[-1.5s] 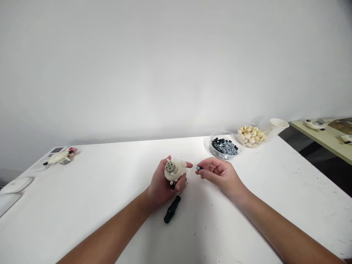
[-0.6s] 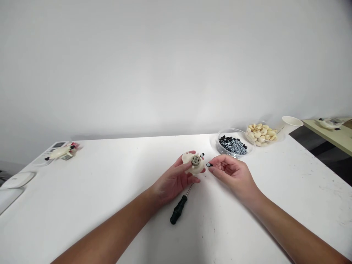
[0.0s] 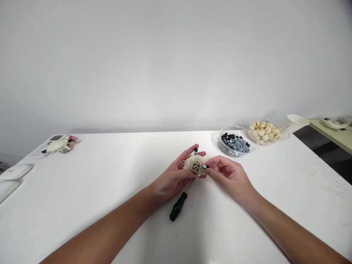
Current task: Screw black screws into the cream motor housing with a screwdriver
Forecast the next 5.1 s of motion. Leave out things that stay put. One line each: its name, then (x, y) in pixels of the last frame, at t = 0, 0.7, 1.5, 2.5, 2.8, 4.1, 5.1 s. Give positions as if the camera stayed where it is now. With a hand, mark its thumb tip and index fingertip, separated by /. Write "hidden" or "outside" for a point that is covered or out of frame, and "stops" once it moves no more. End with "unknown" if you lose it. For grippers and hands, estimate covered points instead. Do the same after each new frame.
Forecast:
cream motor housing: (194, 165) (195, 161) (194, 164) (194, 175) (194, 175) (194, 167) (194, 164)
black screw with washer: (206, 166) (206, 164) (213, 166) (229, 175) (237, 182) (208, 170) (208, 169)
left hand: (198, 174)/(197, 147) (196, 162)/(201, 151) (204, 172)/(198, 157) (198, 180)/(193, 163) (200, 182)/(195, 161) (201, 174)/(193, 160) (200, 172)/(191, 164)
right hand: (206, 169)/(205, 168) (208, 165)/(206, 165) (215, 167)/(210, 170) (226, 173)/(226, 180) (233, 182)/(230, 186) (210, 171)/(208, 170) (210, 166)/(209, 171)

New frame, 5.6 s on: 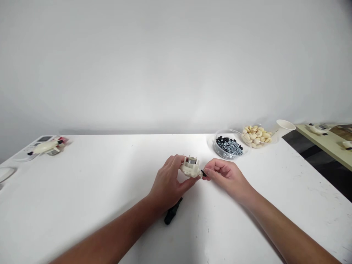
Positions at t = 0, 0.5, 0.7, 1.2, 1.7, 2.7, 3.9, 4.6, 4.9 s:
right hand: (205, 170)/(205, 176) (206, 170)/(200, 170) (206, 172)/(200, 170) (206, 174)/(199, 172) (208, 172)/(199, 168) (209, 174)/(203, 170) (207, 176)/(203, 175) (211, 175)/(203, 175) (210, 176)/(203, 175)

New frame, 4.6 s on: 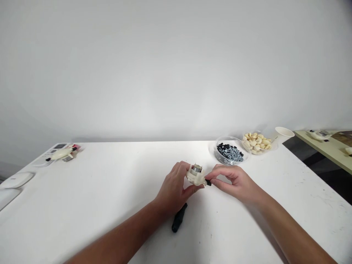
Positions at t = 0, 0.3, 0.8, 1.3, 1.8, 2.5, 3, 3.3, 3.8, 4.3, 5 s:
cream motor housing: (196, 175) (196, 175) (195, 174) (195, 173) (194, 174) (184, 159) (184, 167) (185, 172) (189, 186) stops
dark green screwdriver: (179, 217) (179, 217) (179, 217) (179, 217) (179, 217) (178, 216) (200, 206) (231, 170) (223, 185) stops
black screw with washer: (208, 182) (208, 182) (206, 180) (206, 179) (205, 180) (186, 161) (177, 159) (181, 160) (191, 175) stops
left hand: (203, 184)/(194, 176) (203, 184)/(194, 176) (202, 182)/(193, 176) (201, 182)/(192, 175) (202, 183)/(193, 177) (186, 163)/(190, 164) (179, 162)/(189, 172) (182, 166)/(183, 183) (187, 174)/(189, 192) stops
right hand: (213, 180)/(205, 180) (212, 181)/(205, 180) (210, 180)/(205, 180) (208, 178)/(205, 180) (207, 179)/(205, 180) (184, 235)/(176, 221) (196, 214)/(193, 204) (227, 173)/(233, 167) (213, 188)/(213, 185) stops

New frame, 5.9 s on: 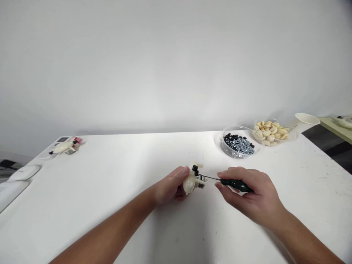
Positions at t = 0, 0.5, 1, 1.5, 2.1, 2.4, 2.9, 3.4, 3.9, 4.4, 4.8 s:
cream motor housing: (193, 182) (193, 181) (193, 183) (193, 182) (191, 181) (192, 181) (196, 182) (196, 182) (200, 186) (191, 173) (192, 172)
dark green screwdriver: (232, 183) (232, 186) (233, 186) (236, 185) (237, 184) (235, 185) (234, 186) (230, 185) (230, 183) (241, 161) (216, 183)
black screw with washer: (195, 169) (196, 169) (197, 170) (196, 170) (194, 167) (194, 168) (197, 174) (198, 174) (210, 186) (222, 160) (222, 160)
left hand: (189, 166)/(190, 189) (190, 167)/(190, 191) (190, 167)/(191, 194) (190, 168)/(192, 193) (185, 165)/(186, 193) (187, 166)/(189, 193) (190, 177)/(193, 194) (190, 176)/(194, 193) (197, 182)/(198, 199) (180, 161)/(192, 185) (198, 183)/(192, 191)
right hand: (220, 184)/(218, 179) (221, 182)/(219, 180) (220, 184)/(221, 181) (221, 183)/(221, 181) (219, 183)/(219, 177) (220, 184)/(219, 178) (223, 184)/(221, 181) (218, 187)/(225, 183) (218, 185)/(222, 186) (234, 153)/(231, 161) (212, 173)/(215, 172)

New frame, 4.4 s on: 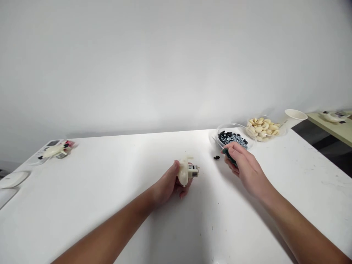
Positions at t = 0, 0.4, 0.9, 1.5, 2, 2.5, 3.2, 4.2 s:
cream motor housing: (186, 172) (187, 170) (192, 175) (198, 172) (200, 177) (204, 169) (196, 168) (194, 169)
dark green screwdriver: (230, 156) (208, 178) (201, 204) stops
black screw with washer: (217, 158) (217, 158) (219, 159) (209, 177) (211, 169) (215, 165) (205, 166) (204, 170)
left hand: (175, 160)/(188, 183) (193, 181)/(188, 189) (199, 190)/(191, 193) (202, 176)/(196, 173) (210, 189)/(203, 171) (198, 177)/(202, 172) (198, 174)/(201, 159) (198, 178)/(198, 160)
right hand: (227, 149)/(225, 158) (208, 170)/(211, 170) (215, 160)/(217, 163) (212, 175)/(208, 174) (211, 167)/(209, 170) (217, 165)/(214, 166) (207, 162)/(202, 165) (210, 173)/(198, 168)

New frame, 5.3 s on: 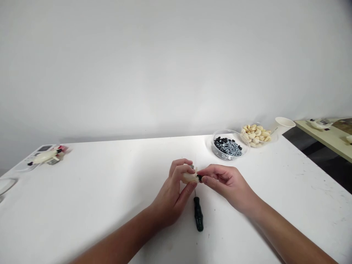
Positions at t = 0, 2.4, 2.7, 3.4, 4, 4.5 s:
cream motor housing: (191, 176) (184, 191) (183, 188) (187, 190) (192, 186) (192, 185)
dark green screwdriver: (198, 211) hidden hidden (208, 177) (209, 169) (209, 167)
black screw with washer: (200, 178) (184, 176) (182, 173) (189, 177) (192, 170) (193, 168)
left hand: (191, 182)/(194, 173) (186, 171)/(189, 182) (184, 169)/(188, 179) (188, 170)/(195, 182) (188, 168)/(204, 173) (190, 167)/(198, 177)

